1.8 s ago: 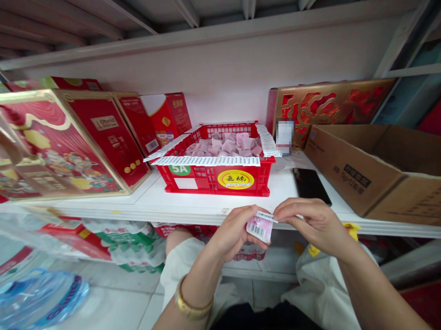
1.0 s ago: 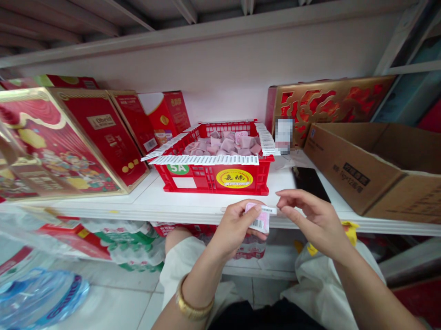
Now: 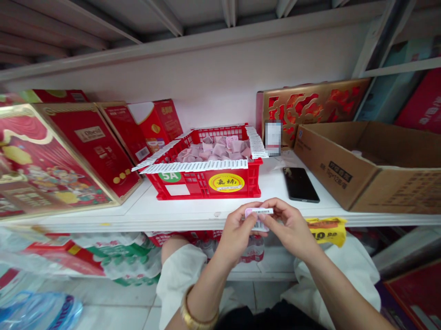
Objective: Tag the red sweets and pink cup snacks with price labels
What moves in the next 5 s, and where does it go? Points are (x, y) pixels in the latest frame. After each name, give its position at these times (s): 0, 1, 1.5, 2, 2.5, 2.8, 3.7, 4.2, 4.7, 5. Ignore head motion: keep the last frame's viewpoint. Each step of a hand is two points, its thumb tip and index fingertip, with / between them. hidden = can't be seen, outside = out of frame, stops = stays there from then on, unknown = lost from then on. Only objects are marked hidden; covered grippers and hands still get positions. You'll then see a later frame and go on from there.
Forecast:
pink cup snack: (258, 220) (401, 126) hidden hidden hidden hidden hidden hidden hidden hidden
white barcode price label: (262, 211) (403, 119) hidden hidden hidden hidden hidden hidden hidden hidden
pink cup snack: hidden hidden hidden hidden (217, 137) (221, 164) (232, 197) (246, 214) (249, 210) (259, 211)
white barcode price label: hidden hidden hidden hidden hidden hidden (256, 155) (248, 199) (250, 201) (259, 202)
left hand: (260, 211)/(263, 205) (411, 129)/(386, 109) (254, 132)/(263, 126) (213, 160)/(220, 161) (216, 123)/(223, 131) (227, 161)/(231, 153) (239, 198)/(239, 192) (243, 200)/(253, 205) (256, 203)/(261, 202) (261, 206)/(267, 198)
right hand: (260, 214)/(260, 213) (409, 114)/(422, 109) (295, 124)/(292, 127) (242, 147)/(239, 142) (229, 127)/(227, 130) (248, 163)/(246, 162) (255, 154)/(253, 159) (263, 196)/(259, 200) (267, 198)/(263, 186) (270, 200)/(268, 193)

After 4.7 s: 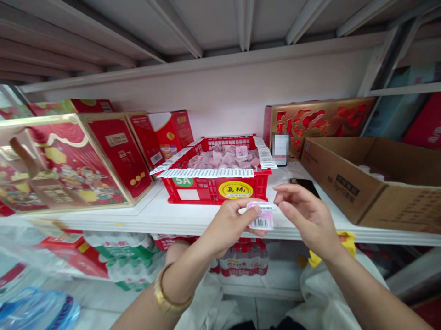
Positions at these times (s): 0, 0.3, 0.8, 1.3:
pink cup snack: (260, 216) (269, 218) (278, 222) (345, 190)
white barcode price label: (262, 207) (269, 210) (278, 213) (355, 184)
left hand: (268, 209)/(272, 209) (271, 213)/(277, 206) (285, 216)/(288, 210) (360, 194)/(350, 182)
right hand: (278, 206)/(274, 194) (281, 208)/(278, 202) (289, 211)/(286, 202) (366, 186)/(367, 171)

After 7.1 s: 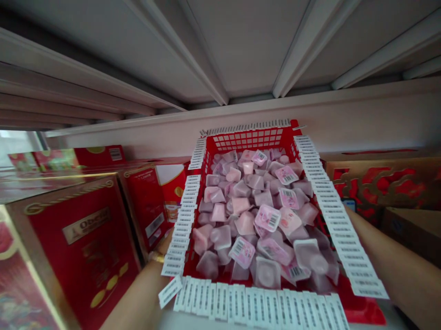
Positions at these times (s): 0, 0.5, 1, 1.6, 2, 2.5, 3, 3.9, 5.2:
red plastic basket of pink cup snacks: hidden hidden (258, 211) (266, 216) stops
pink cup snack: hidden hidden (273, 296) outside outside outside outside outside outside

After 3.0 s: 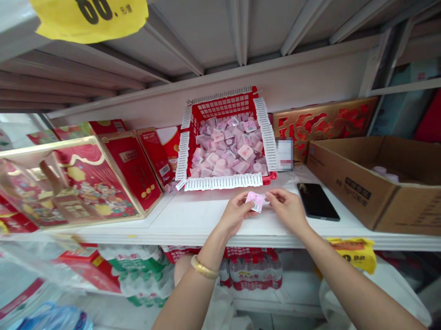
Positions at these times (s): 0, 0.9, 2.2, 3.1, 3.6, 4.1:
left hand: (258, 203)/(256, 196) (254, 202)/(254, 195) (254, 200)/(254, 197) (250, 197)/(251, 197) (251, 204)/(255, 200) (252, 205)/(255, 199)
right hand: (266, 194)/(264, 197) (260, 185)/(268, 187) (259, 199)/(258, 200) (260, 196)/(258, 195) (258, 200)/(258, 200) (258, 200)/(261, 200)

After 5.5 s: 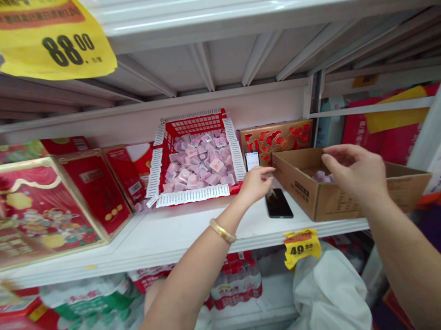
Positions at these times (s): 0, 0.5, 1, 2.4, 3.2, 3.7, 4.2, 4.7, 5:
pink cup snack: hidden hidden (223, 184) (218, 213) (219, 215) stops
white barcode price label: hidden hidden hidden (228, 191) (218, 209) stops
left hand: (271, 179)/(277, 170) (225, 184)/(226, 179) (221, 189)/(222, 178) (220, 215)/(221, 207) stops
right hand: (324, 158)/(324, 154) (242, 193)/(239, 193) (237, 190)/(236, 192) (230, 196)/(233, 194) (225, 210)/(221, 210) (225, 209)/(224, 206) (225, 211)/(225, 212) (226, 208)/(225, 211) (223, 211)/(225, 211)

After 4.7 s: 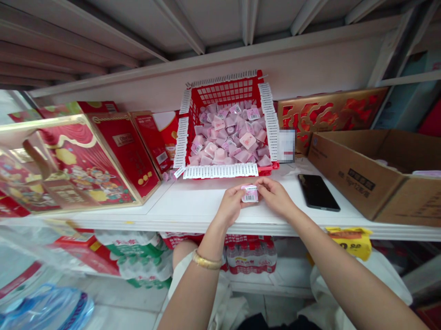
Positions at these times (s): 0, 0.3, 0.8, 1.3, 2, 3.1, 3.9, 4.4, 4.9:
pink cup snack: (249, 193) (251, 194) (257, 189) (421, 131) hidden hidden hidden hidden hidden
white barcode price label: (249, 187) (249, 187) (260, 184) outside hidden hidden hidden hidden hidden
white barcode price label: hidden hidden hidden hidden hidden hidden (255, 170) (256, 169) (250, 184)
left hand: (250, 190)/(253, 186) (252, 190)/(254, 186) (261, 186)/(257, 181) (405, 135)/(405, 119) (233, 143)/(235, 133) (253, 188)/(247, 179) (250, 191)/(249, 183) (251, 189)/(247, 186) (246, 189)/(248, 184)
right hand: (256, 187)/(254, 190) (253, 189)/(254, 190) (260, 186)/(263, 185) (428, 125)/(434, 127) (283, 156)/(279, 156) (258, 188)/(257, 189) (259, 175)/(257, 175) (258, 173)/(259, 172) (257, 185)/(255, 185)

